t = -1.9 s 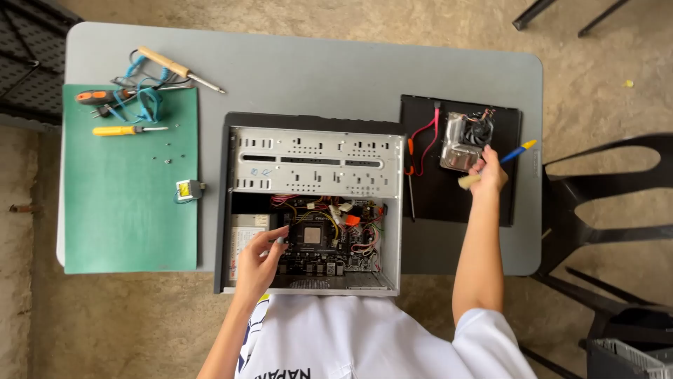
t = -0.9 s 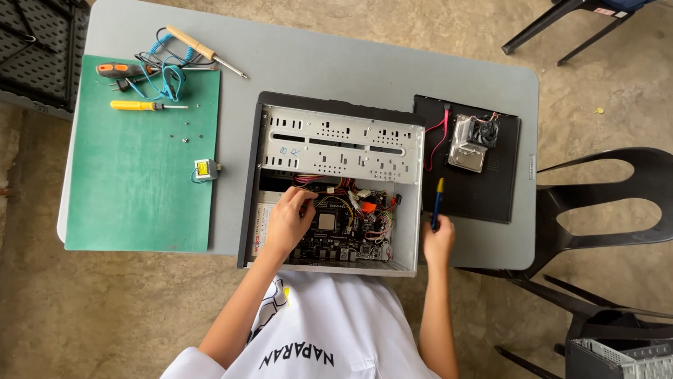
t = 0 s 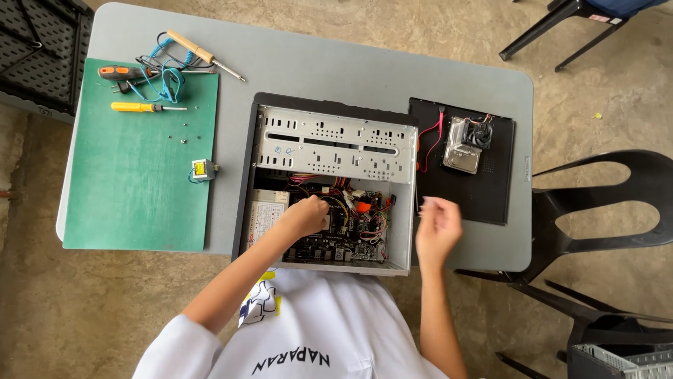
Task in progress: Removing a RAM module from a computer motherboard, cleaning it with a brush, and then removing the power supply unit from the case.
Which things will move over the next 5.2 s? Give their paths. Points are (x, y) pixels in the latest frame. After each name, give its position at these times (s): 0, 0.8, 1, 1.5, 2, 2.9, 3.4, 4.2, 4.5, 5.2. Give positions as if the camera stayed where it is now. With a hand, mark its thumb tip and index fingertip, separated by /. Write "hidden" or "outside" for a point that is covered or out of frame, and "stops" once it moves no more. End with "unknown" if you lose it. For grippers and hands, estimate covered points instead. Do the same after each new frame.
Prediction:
yellow and black cable bundle: (339, 202) (348, 186) stops
left hand: (319, 217)/(317, 221) (323, 209)/(333, 189) (321, 205)/(333, 189) (315, 198)/(336, 191) (315, 194)/(339, 188) stops
right hand: (431, 202)/(431, 199) (361, 223)/(360, 198) (367, 211)/(363, 193) (359, 203)/(357, 197) (361, 203)/(361, 203) (353, 201)/(357, 209) (354, 201)/(359, 206) stops

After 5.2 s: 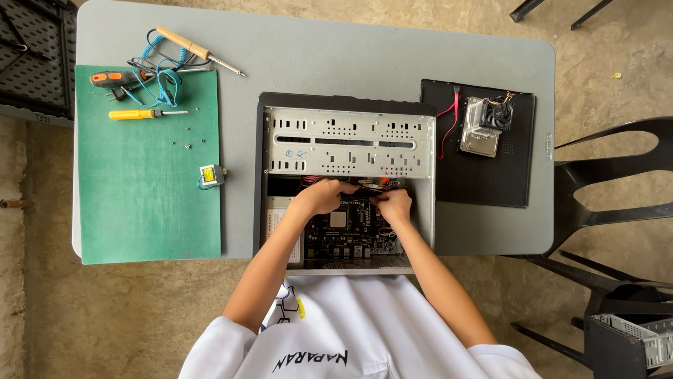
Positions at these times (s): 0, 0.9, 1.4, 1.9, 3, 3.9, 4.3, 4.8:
right hand: (372, 200)/(376, 198) (375, 199)/(377, 197) (374, 205)/(377, 202) (338, 227)/(328, 213) (328, 228)/(329, 223) (327, 226)/(330, 223) (327, 224)/(330, 224) (327, 223)/(329, 217)

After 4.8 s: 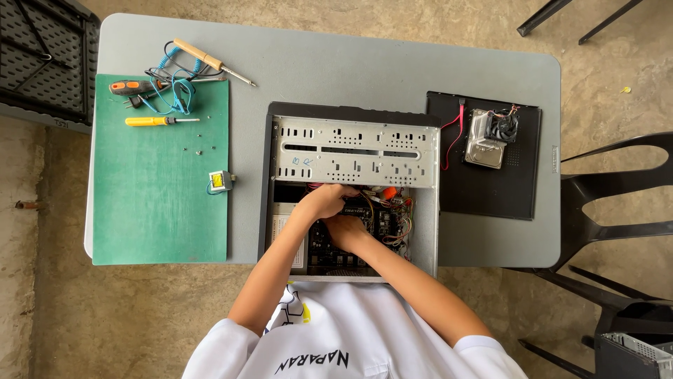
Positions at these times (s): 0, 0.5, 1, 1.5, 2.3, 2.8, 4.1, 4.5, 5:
black RAM module: hidden hidden hidden hidden hidden hidden (357, 229) (342, 204) (365, 209)
yellow and black cable bundle: (364, 195) (363, 195) (363, 192) (363, 192) (363, 192) (362, 211) (369, 218) stops
left hand: (342, 201)/(356, 194) (341, 202)/(357, 194) (339, 197)/(357, 191) (339, 198)/(357, 192) (340, 198)/(357, 193) (349, 212)/(362, 213) (326, 221)/(329, 219) (306, 203)/(309, 201) (329, 212)/(331, 210)
right hand: (329, 232)/(332, 226) (336, 236)/(329, 225) (357, 214)/(353, 212) (357, 212)/(352, 209) (353, 218)/(349, 213) (356, 239)/(349, 244) (439, 210)/(436, 207) (433, 232)/(435, 226) (426, 229)/(432, 226)

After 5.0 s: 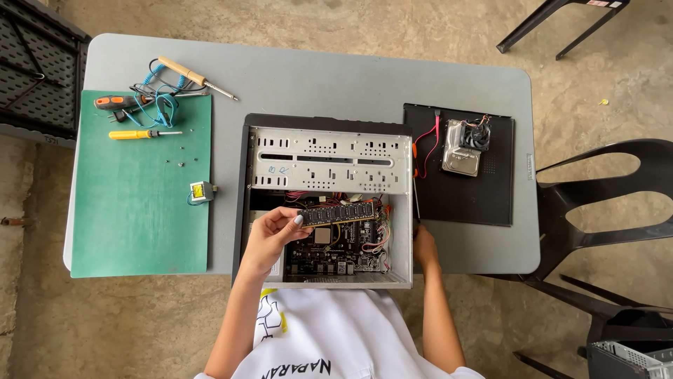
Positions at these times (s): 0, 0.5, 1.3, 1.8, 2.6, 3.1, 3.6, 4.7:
blue and yellow paintbrush: hidden (503, 234) (394, 248) (425, 267) (403, 260) (405, 258) (405, 254) (440, 246)
black RAM module: (338, 214) (351, 223) (356, 236) (356, 233) (358, 233) (359, 233) (339, 221) (346, 226)
left hand: (302, 217)/(304, 215) (320, 224)/(325, 219) (325, 235)/(332, 230) (331, 234)/(339, 227) (328, 234)/(337, 228) (331, 235)/(338, 226) (311, 229)/(317, 221) (308, 227)/(318, 221)
right hand: (407, 237)/(414, 234) (488, 221)/(500, 208) (355, 246)/(381, 220) (376, 228)/(387, 231) (362, 233)/(368, 233) (361, 239)/(364, 233) (365, 235)/(364, 228) (420, 216)/(416, 214)

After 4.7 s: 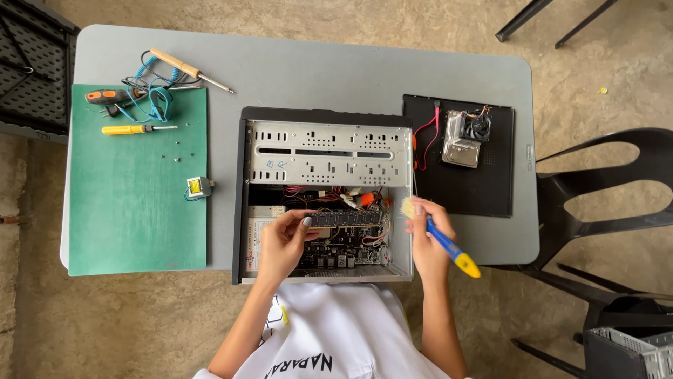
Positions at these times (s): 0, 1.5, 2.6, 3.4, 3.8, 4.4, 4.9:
blue and yellow paintbrush: (440, 237) (399, 287) (412, 280) (431, 248) (411, 264) (427, 255) (424, 257)
black RAM module: (344, 219) (366, 227) (360, 228) (355, 232) (360, 235) (352, 236) (359, 243)
left hand: (306, 220)/(315, 214) (340, 247)/(338, 230) (335, 247)/(337, 230) (331, 254)/(333, 236) (338, 257)/(337, 230) (328, 258)/(327, 228) (327, 254)/(338, 237)
right hand: (419, 207)/(414, 205) (357, 273)/(362, 270) (363, 271)/(370, 267) (404, 229)/(405, 229) (370, 252)/(376, 251) (401, 233)/(401, 233) (396, 229)/(393, 231)

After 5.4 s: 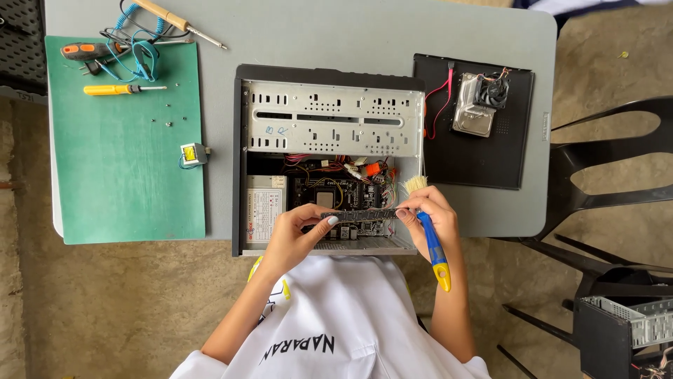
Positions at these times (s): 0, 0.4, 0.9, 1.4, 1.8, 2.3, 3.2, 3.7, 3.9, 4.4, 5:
blue and yellow paintbrush: (431, 234) (447, 241) (393, 260) (387, 266) (417, 248) (422, 241) (415, 234) (413, 230) (426, 245) (439, 241) (414, 252)
black RAM module: (361, 215) (353, 209) (359, 210) (360, 207) (349, 202) (349, 202) (347, 201) (349, 204) (348, 202) (344, 199) (348, 203)
left hand: (336, 220)/(338, 215) (323, 215)/(325, 216) (330, 217)/(331, 217) (331, 214)/(332, 213) (321, 210)/(323, 209) (324, 211)/(325, 210) (327, 208)/(330, 205) (325, 214)/(329, 208) (324, 209)/(329, 204) (318, 208)/(321, 207) (323, 212)/(328, 207)
right hand: (399, 207)/(398, 209) (421, 206)/(427, 188) (354, 234)/(352, 225) (349, 237)/(348, 227) (381, 215)/(377, 209) (388, 207)/(388, 200) (387, 202)/(387, 195) (393, 199)/(391, 196) (387, 208)/(390, 206) (404, 200)/(405, 201) (382, 211)/(388, 207)

